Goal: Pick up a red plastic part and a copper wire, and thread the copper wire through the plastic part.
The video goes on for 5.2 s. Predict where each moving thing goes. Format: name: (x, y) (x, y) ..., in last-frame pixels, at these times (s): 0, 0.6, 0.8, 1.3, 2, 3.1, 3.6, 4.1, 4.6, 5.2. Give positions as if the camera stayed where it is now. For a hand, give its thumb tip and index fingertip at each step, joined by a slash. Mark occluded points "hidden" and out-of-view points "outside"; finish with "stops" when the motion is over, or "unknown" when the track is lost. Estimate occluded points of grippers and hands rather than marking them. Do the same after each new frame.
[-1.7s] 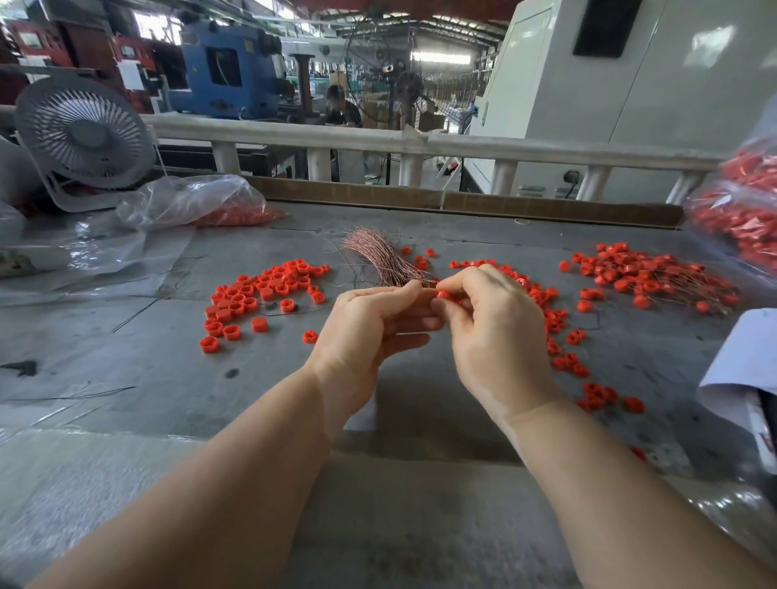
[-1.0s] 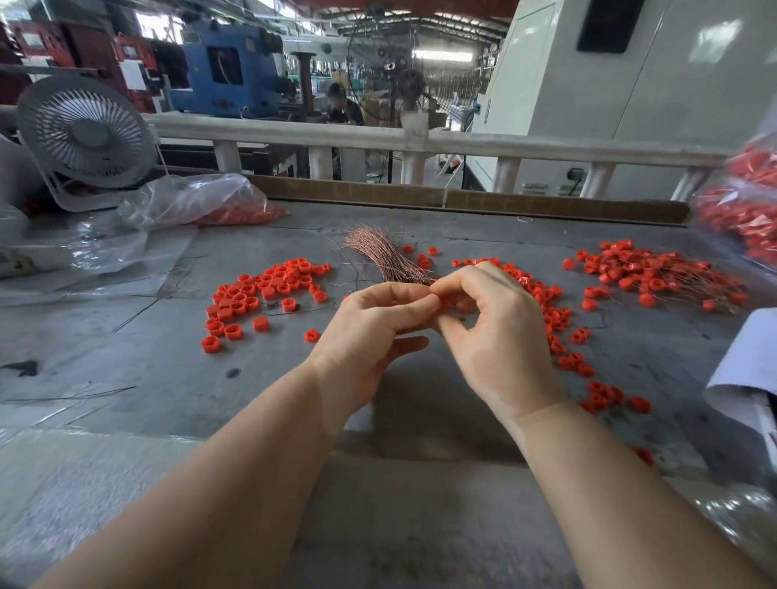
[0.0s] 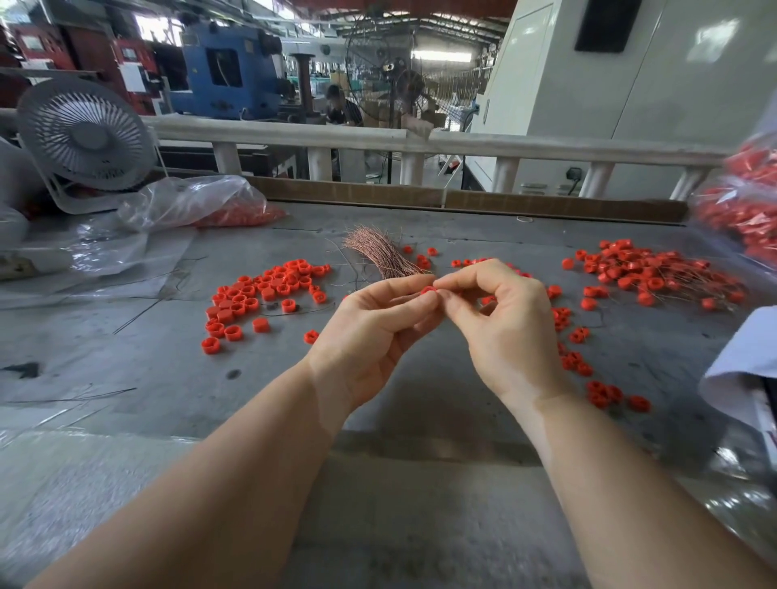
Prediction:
red plastic insert: hidden hidden hidden hidden (436, 287) hidden (430, 297) (432, 293) (431, 297) (454, 288)
thin copper wire: (442, 283) (444, 282) (440, 327) (446, 331) (453, 336) hidden (451, 353) (429, 351) (413, 355) (418, 354)
left hand: (433, 300)/(440, 283) (422, 302)/(439, 290) (422, 304)/(439, 295) (429, 291)/(438, 301) (436, 297)/(445, 286) (435, 301)/(435, 295) (427, 301)/(437, 280) (432, 302)/(439, 288) (426, 306)/(435, 295) (427, 307)/(434, 296)
right hand: (435, 290)/(429, 286) (452, 278)/(452, 278) (449, 281)/(445, 284) (431, 296)/(423, 288) (444, 289)/(434, 286) (439, 296)/(423, 292) (434, 304)/(426, 291) (433, 299)/(427, 299) (430, 298)/(431, 306) (453, 285)/(453, 298)

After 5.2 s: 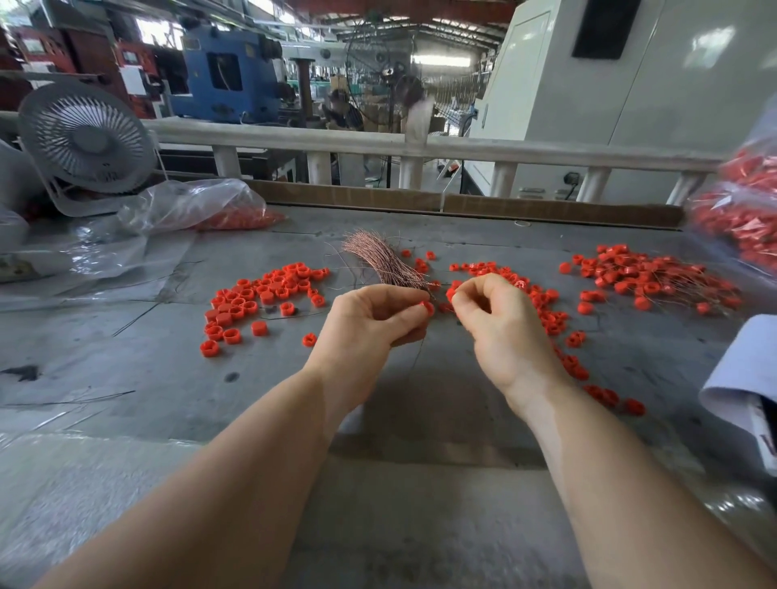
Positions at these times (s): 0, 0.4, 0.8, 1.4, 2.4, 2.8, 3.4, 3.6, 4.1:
red plastic cap: (427, 307) (424, 298) (425, 295) (423, 290) (425, 296) (433, 299) (427, 297) stops
red plastic insert: (452, 293) (448, 317) (443, 342) stops
thin copper wire: (416, 358) (433, 346) (432, 331) (435, 310) (437, 306) (435, 308) (438, 303) stops
left hand: (425, 312)/(432, 300) (421, 303)/(428, 286) (421, 301)/(431, 280) (420, 301)/(428, 277) (422, 302)/(430, 287) (428, 307)/(435, 295) (416, 304)/(433, 286) (423, 307)/(436, 289) (418, 307)/(431, 284)
right hand: (451, 289)/(450, 302) (452, 329)/(447, 335) (447, 303)/(436, 301) (425, 309)/(430, 294) (442, 297)/(432, 292) (429, 303)/(432, 296) (436, 301)/(437, 295) (433, 301)/(441, 295) (436, 302)/(444, 295)

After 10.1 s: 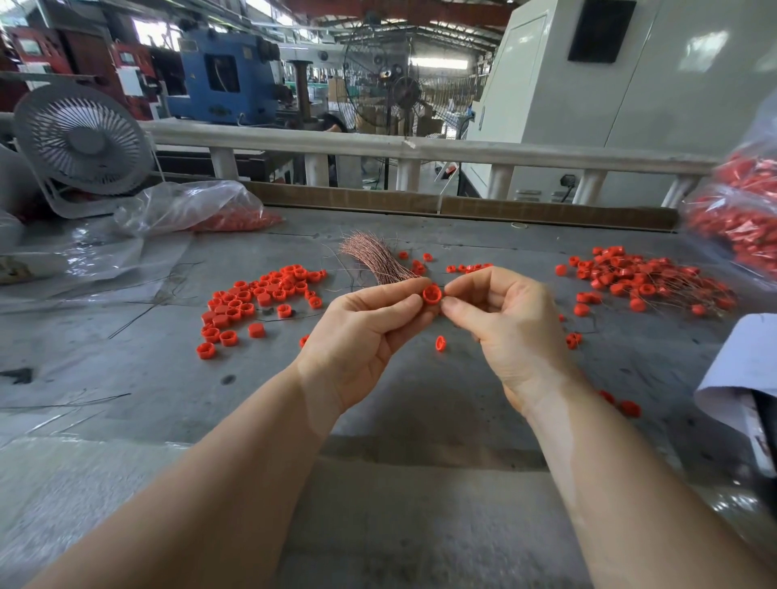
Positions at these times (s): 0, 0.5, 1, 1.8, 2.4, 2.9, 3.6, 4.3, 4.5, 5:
right hand: (434, 297)/(442, 294) (433, 295)/(444, 290) (437, 297)/(433, 296) (433, 300)/(434, 295) (433, 306)/(436, 299) stops

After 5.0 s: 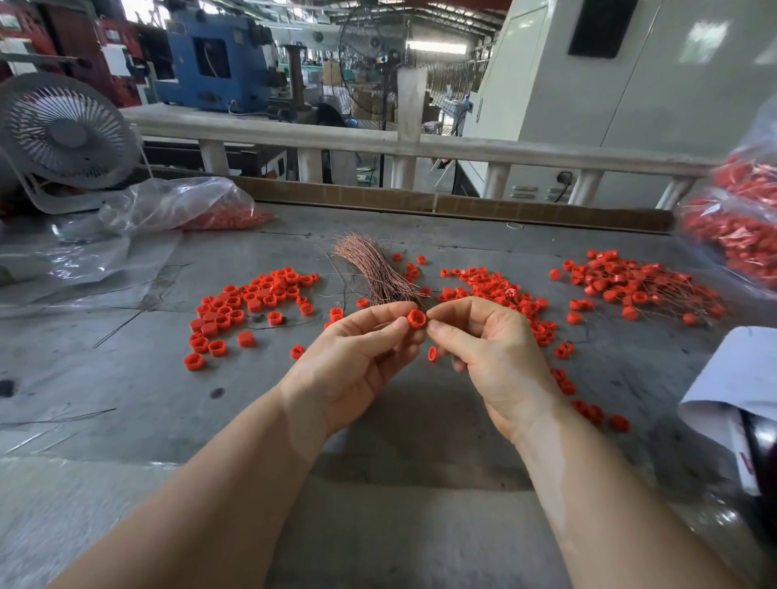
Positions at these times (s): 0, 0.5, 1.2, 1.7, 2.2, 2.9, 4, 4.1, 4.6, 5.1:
right hand: (422, 322)/(425, 318) (423, 323)/(427, 321) (424, 323)/(429, 319) (422, 320)/(424, 313) (415, 325)/(419, 322) (419, 322)/(420, 327) (424, 324)/(428, 332) stops

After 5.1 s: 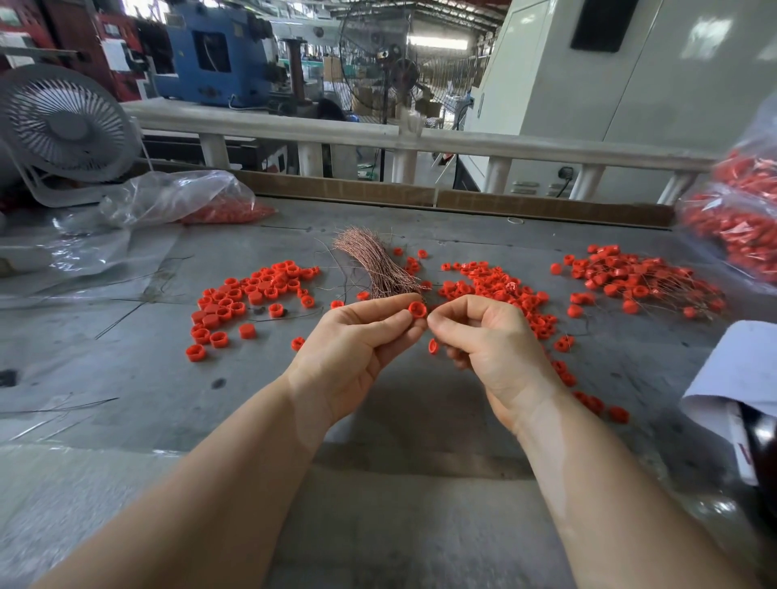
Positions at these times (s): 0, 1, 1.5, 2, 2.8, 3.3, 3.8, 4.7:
red plastic insert: (433, 346) (433, 346) (433, 346) (433, 346) (435, 313) (427, 308) (432, 307) (425, 305)
thin copper wire: (427, 316) (464, 379) (464, 392) (411, 344) (425, 358) (431, 361) stops
left hand: (412, 320)/(424, 303) (413, 318)/(428, 301) (410, 317)/(424, 298) (399, 316)/(408, 302) (409, 312)/(418, 299) stops
right hand: (423, 317)/(427, 326) (424, 321)/(425, 319) (416, 330)/(423, 331) (463, 320)/(462, 321) (438, 316)/(435, 317) (435, 313)/(431, 316) (430, 312)/(431, 315) (425, 309)/(425, 310)

